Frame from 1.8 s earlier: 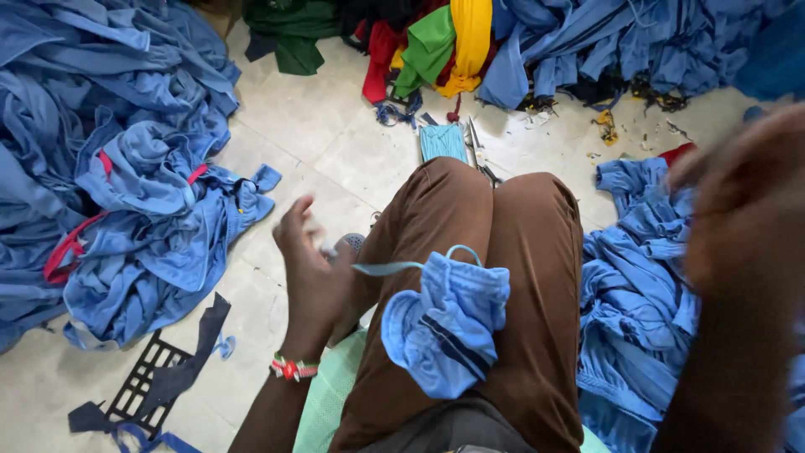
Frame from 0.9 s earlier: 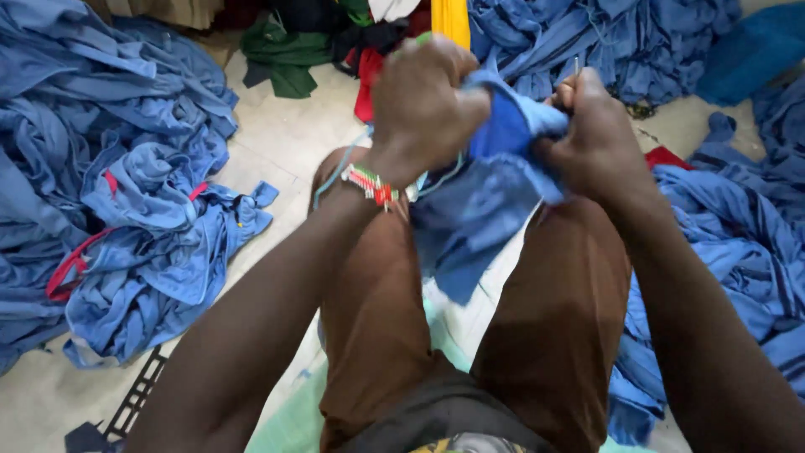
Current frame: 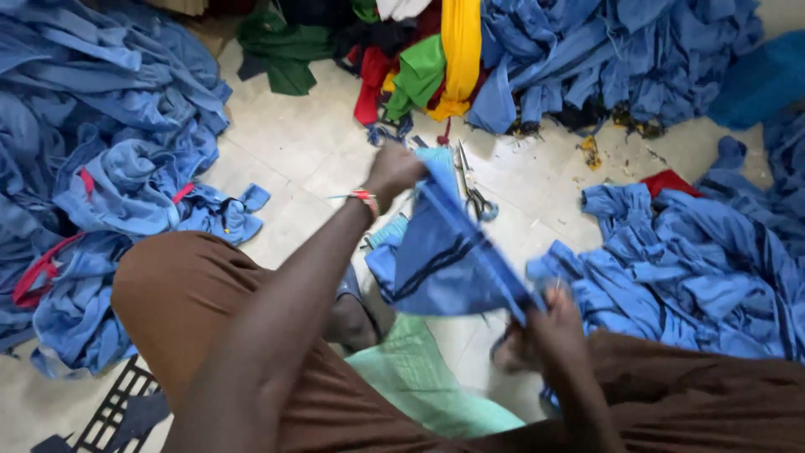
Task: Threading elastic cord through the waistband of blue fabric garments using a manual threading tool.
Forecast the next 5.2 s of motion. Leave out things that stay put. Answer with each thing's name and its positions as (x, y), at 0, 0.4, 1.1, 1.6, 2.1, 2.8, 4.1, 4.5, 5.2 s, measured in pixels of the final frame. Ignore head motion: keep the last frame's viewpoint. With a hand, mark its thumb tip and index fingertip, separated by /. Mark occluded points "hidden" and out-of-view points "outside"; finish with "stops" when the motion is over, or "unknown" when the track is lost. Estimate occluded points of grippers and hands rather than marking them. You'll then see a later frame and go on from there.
blue trousers with navy stripes: (450, 258) (443, 226) (444, 236) (439, 220) (430, 218) (430, 218) (562, 17) hidden hidden
large black-handled scissors: (470, 189) (470, 189) (470, 189) (470, 189) (509, 192) (428, 236) (400, 252) (443, 273) (553, 224)
flat spool of light blue cord: (390, 234) (390, 234) (390, 234) (390, 234) (390, 234) (390, 234) (428, 210) (401, 188) (401, 188)
thin metal threading needle: hidden hidden hidden (491, 181) hidden hidden hidden (460, 193) hidden
left hand: (405, 158)/(409, 165) (369, 153)/(376, 161) (429, 161)/(426, 176) (407, 157)/(412, 166) (363, 193)/(373, 200) (351, 202)/(356, 206) (393, 222)/(401, 236) (444, 246)/(450, 251) (417, 170)/(434, 173)
right hand: (523, 313)/(530, 313) (523, 259)/(533, 266) (476, 221)/(495, 224) (486, 210)/(503, 198) (526, 182)/(510, 197) (421, 239)/(429, 248) (541, 70)/(558, 65) (453, 201)/(468, 200) (538, 173)/(550, 182)

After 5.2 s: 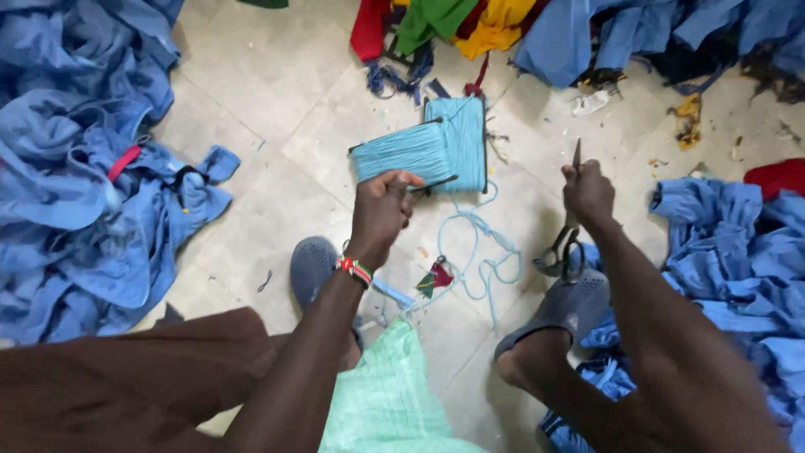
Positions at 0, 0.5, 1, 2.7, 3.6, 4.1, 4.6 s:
large black-handled scissors: (570, 229) (554, 231) (557, 340) stops
thin metal threading needle: hidden hidden hidden hidden (467, 285) (455, 282) (540, 320)
length of light blue cord: (478, 258) (489, 270) (480, 330) (458, 397) (527, 247) (594, 291) (602, 289)
left hand: (401, 183)/(424, 188) (461, 239)/(460, 247) (512, 197)/(516, 222) (157, 38)/(156, 13) (507, 249)/(523, 195) (498, 312)/(517, 252) (507, 338)/(532, 306)
right hand: (563, 167)/(576, 178) (556, 185)/(575, 189) (539, 173)/(454, 172) unknown

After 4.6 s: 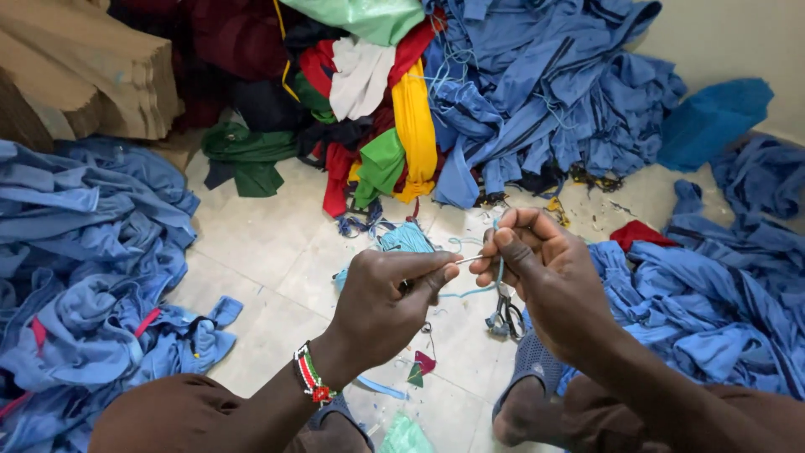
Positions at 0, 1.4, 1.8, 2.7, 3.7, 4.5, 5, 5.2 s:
thin metal threading needle: (463, 262) (472, 255) (471, 257) (445, 319) (428, 287) hidden hidden hidden
length of light blue cord: (498, 258) (485, 270) (482, 253) (472, 264) (497, 273) (513, 326) (547, 383) (537, 362)
left hand: (450, 274)/(458, 258) (467, 273)/(480, 277) (462, 279)/(482, 265) (472, 278)/(470, 287) (454, 294)/(463, 292) (453, 353)/(458, 326) unknown
right hand: (501, 239)/(497, 232) (495, 257)/(487, 253) (491, 259)/(486, 257) (480, 279)/(476, 268) (546, 236)/(556, 190) (608, 338)/(614, 339) (765, 437)/outside (782, 389)/(788, 403)

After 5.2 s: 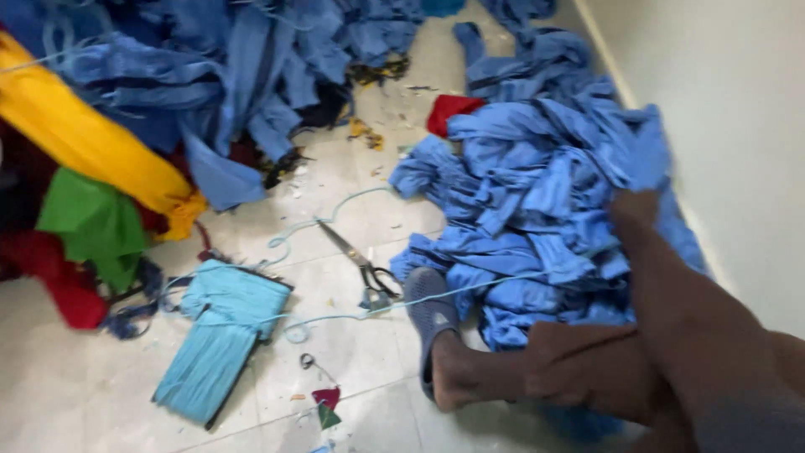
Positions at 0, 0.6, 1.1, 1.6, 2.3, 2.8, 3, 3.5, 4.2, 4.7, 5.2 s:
blue trousers with navy stripes: (616, 189) (131, 423) outside outside outside outside outside outside outside outside outside
thin metal threading needle: hidden (369, 348) (244, 432) outside (174, 393) outside outside outside outside outside hidden
length of light blue cord: (447, 293) hidden hidden outside outside outside outside outside outside outside hidden
right hand: (620, 191)/(629, 199) (347, 452)/(427, 410) outside outside outside/(327, 449) outside outside outside outside outside outside

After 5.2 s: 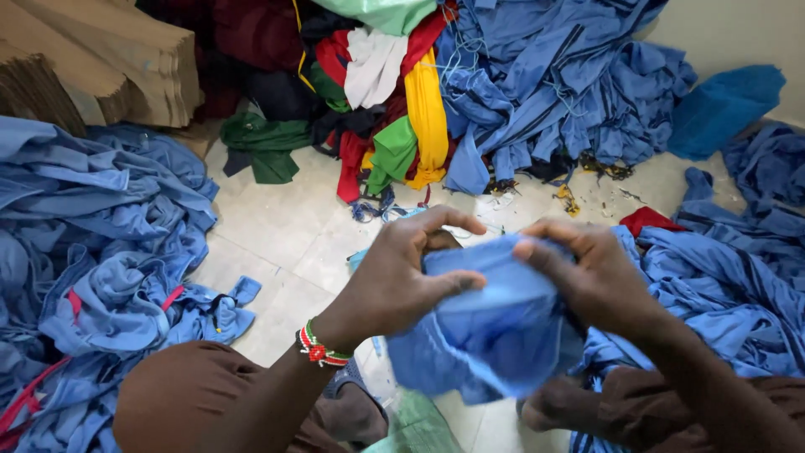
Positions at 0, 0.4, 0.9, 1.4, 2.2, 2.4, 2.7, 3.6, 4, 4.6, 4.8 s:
blue trousers with navy stripes: (484, 317) (490, 310) (484, 332) (484, 322) (491, 301) (469, 302) (506, 330) (483, 320) (477, 334) (496, 335) (499, 331)
length of light blue cord: hidden hidden hidden (475, 233) (579, 275) (540, 244) (522, 241) (475, 232) stops
left hand: (478, 286)/(483, 245) (444, 267)/(477, 243) (471, 278)/(497, 254) (470, 265)/(477, 261) (470, 251)/(435, 281) (481, 260)/(475, 279) (477, 252)/(481, 245) (475, 273)/(478, 264) (475, 290)/(487, 251) (491, 291)/(498, 298) (502, 272)/(481, 307)
right hand: (520, 254)/(515, 252) (509, 261)/(512, 245) (485, 271)/(484, 247) (506, 240)/(530, 246) (587, 217)/(566, 251) (526, 274)/(536, 235) (527, 246)/(531, 243) (503, 267)/(511, 255) (486, 284)/(489, 273) (509, 245)/(504, 281) (574, 216)/(486, 274)

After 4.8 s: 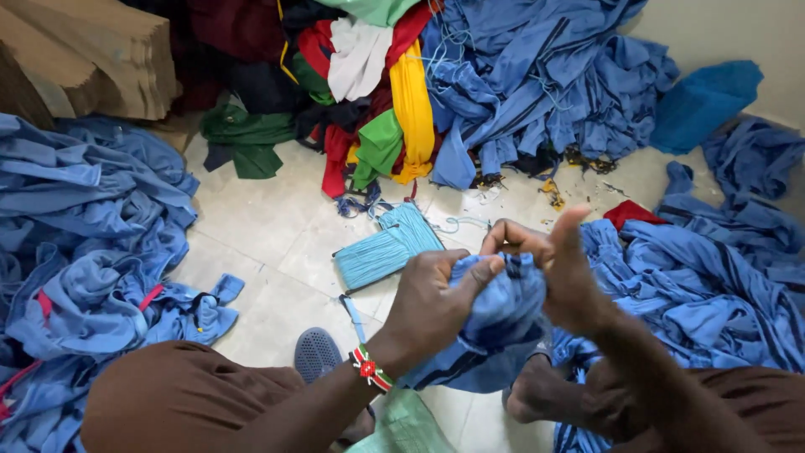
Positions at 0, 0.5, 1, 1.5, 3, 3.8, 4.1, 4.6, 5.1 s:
blue trousers with navy stripes: (493, 321) (493, 285) (492, 332) (475, 308) (482, 298) (475, 308) (475, 312) (482, 326) (492, 328)
length of light blue cord: (463, 224) (486, 214) (496, 224) hidden (465, 221) (466, 225) (465, 225) (474, 225) (477, 226)
left hand: (495, 261)/(475, 297) (482, 252)/(467, 294) (495, 266)/(495, 306) (480, 245)/(473, 266) (442, 257)/(462, 252) (460, 258)/(467, 270) (462, 272)/(472, 284) (468, 274)/(467, 312) (466, 286)/(469, 308)
right hand: (566, 203)/(479, 264) (536, 239)/(558, 240) (536, 296)/(511, 283) (550, 305)/(513, 203) (509, 251)/(501, 239) (516, 259)/(508, 254) (501, 268)/(500, 267) (492, 285)/(497, 293) (507, 297)/(513, 291)

